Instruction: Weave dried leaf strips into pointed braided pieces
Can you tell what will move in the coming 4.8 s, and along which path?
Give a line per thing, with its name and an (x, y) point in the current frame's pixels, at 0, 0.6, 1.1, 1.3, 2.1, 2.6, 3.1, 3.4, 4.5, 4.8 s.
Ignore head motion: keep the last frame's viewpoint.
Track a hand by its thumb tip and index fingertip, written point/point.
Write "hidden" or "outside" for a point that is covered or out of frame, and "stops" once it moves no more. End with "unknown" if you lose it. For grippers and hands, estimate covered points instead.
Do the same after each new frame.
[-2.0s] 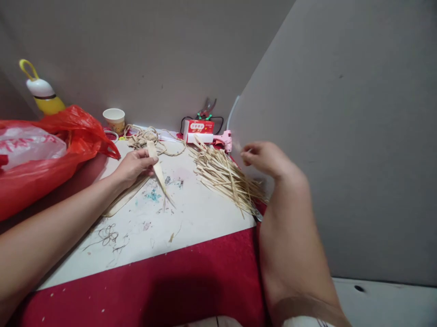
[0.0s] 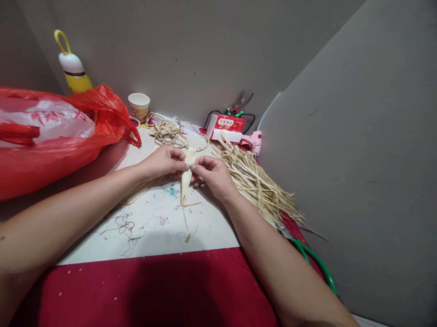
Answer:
wide pale dried leaf: (186, 176) (187, 176) (187, 164) (186, 163) (181, 160) (182, 163) (188, 172) (188, 171) (192, 180) (186, 183)
narrow dried leaf strip: hidden hidden hidden (201, 159) (296, 131) (260, 185) hidden hidden hidden hidden
left hand: (191, 169)/(186, 170) (192, 169)/(186, 171) (189, 153)/(184, 152) (188, 151)/(183, 151) (183, 150)/(178, 151) (188, 156)/(180, 153) (193, 163)/(183, 161) (194, 164)/(182, 161) (200, 166)/(190, 170) (197, 167)/(192, 165)
right hand: (189, 166)/(192, 169) (189, 168)/(194, 171) (200, 156)/(206, 159) (205, 151)/(211, 155) (292, 132)/(300, 133) (269, 166)/(269, 167) (187, 162)/(186, 164) (187, 162)/(190, 163) (193, 158)/(197, 158) (196, 158)/(199, 164)

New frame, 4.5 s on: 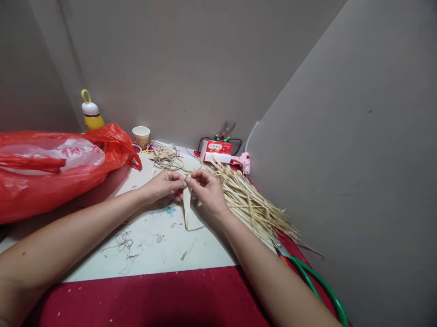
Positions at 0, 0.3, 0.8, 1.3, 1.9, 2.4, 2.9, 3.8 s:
wide pale dried leaf: (186, 199) (180, 201) (175, 203) (176, 201) (175, 197) (178, 199) stops
right hand: (186, 179)/(190, 179) (188, 179)/(191, 185) (186, 182)/(188, 187) (186, 186)/(188, 191) (185, 182)/(188, 186) (183, 187)/(188, 188) stops

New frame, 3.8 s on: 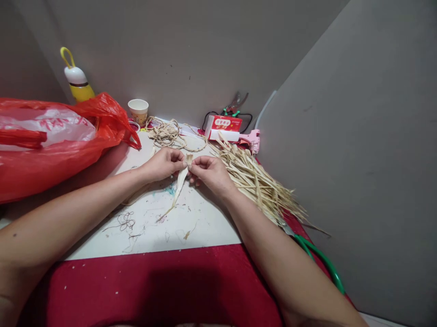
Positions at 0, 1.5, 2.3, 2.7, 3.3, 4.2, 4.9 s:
wide pale dried leaf: (182, 179) (180, 169) (187, 175) (186, 178) (191, 174) (171, 145) (185, 160)
narrow dried leaf strip: hidden hidden hidden hidden hidden (343, 104) (260, 176)
left hand: (189, 167)/(184, 168) (188, 154)/(180, 155) (192, 164)/(186, 165) (192, 167)/(187, 167) (193, 167)/(188, 164) (173, 145)/(168, 142) (182, 150)/(180, 150)
right hand: (185, 167)/(191, 170) (358, 126)/(359, 125) (188, 164)/(193, 168) (188, 168)/(194, 171) (203, 163)/(202, 165) (369, 98)/(372, 101) (268, 156)/(266, 155)

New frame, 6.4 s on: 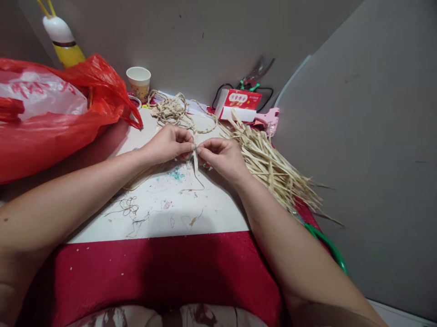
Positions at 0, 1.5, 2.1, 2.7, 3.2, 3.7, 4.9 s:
wide pale dried leaf: (195, 160) (202, 159) (192, 137) (182, 129) (190, 132) (211, 133) hidden
narrow dried leaf strip: hidden hidden (206, 150) (338, 94) hidden hidden hidden
left hand: (198, 148)/(193, 150) (199, 146)/(195, 143) (198, 135)/(192, 134) (186, 127)/(180, 126) (197, 130)/(187, 131) (203, 153)/(209, 131) (208, 71)/(208, 69)
right hand: (196, 150)/(198, 156) (203, 144)/(204, 150) (206, 133)/(208, 138) (327, 91)/(335, 96) (186, 133)/(188, 140) (203, 133)/(212, 142) (255, 169)/(264, 136)

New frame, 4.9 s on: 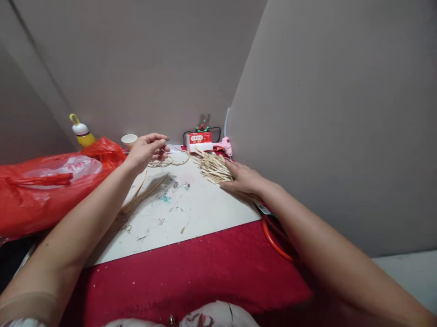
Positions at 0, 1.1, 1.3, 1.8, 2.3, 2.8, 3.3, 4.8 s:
long tan leaf strip: (135, 196) (135, 196) (138, 195) (146, 197) (160, 184) (160, 184) (169, 182) (157, 174)
left hand: (165, 141)/(166, 140) (135, 119)/(138, 117) (144, 132)/(146, 131) (138, 127)/(142, 127) (131, 118)/(133, 115) (128, 122)/(131, 120) (150, 170)/(149, 171) (135, 196)/(134, 199)
right hand: (221, 183)/(221, 160) (143, 205)/(133, 198) (153, 192)/(142, 187) (153, 191)/(147, 190) (115, 213)/(111, 217) (133, 226)/(125, 226) (156, 188)/(153, 187) (169, 173)/(166, 175)

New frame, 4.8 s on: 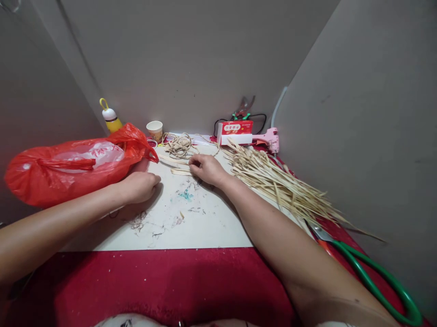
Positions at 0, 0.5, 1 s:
long tan leaf strip: (179, 165) (170, 148) (139, 111)
left hand: (154, 187)/(153, 190) (174, 147)/(175, 150) (152, 115)/(146, 119)
right hand: (193, 166)/(190, 168) (183, 160)/(187, 161) (195, 174)/(194, 176)

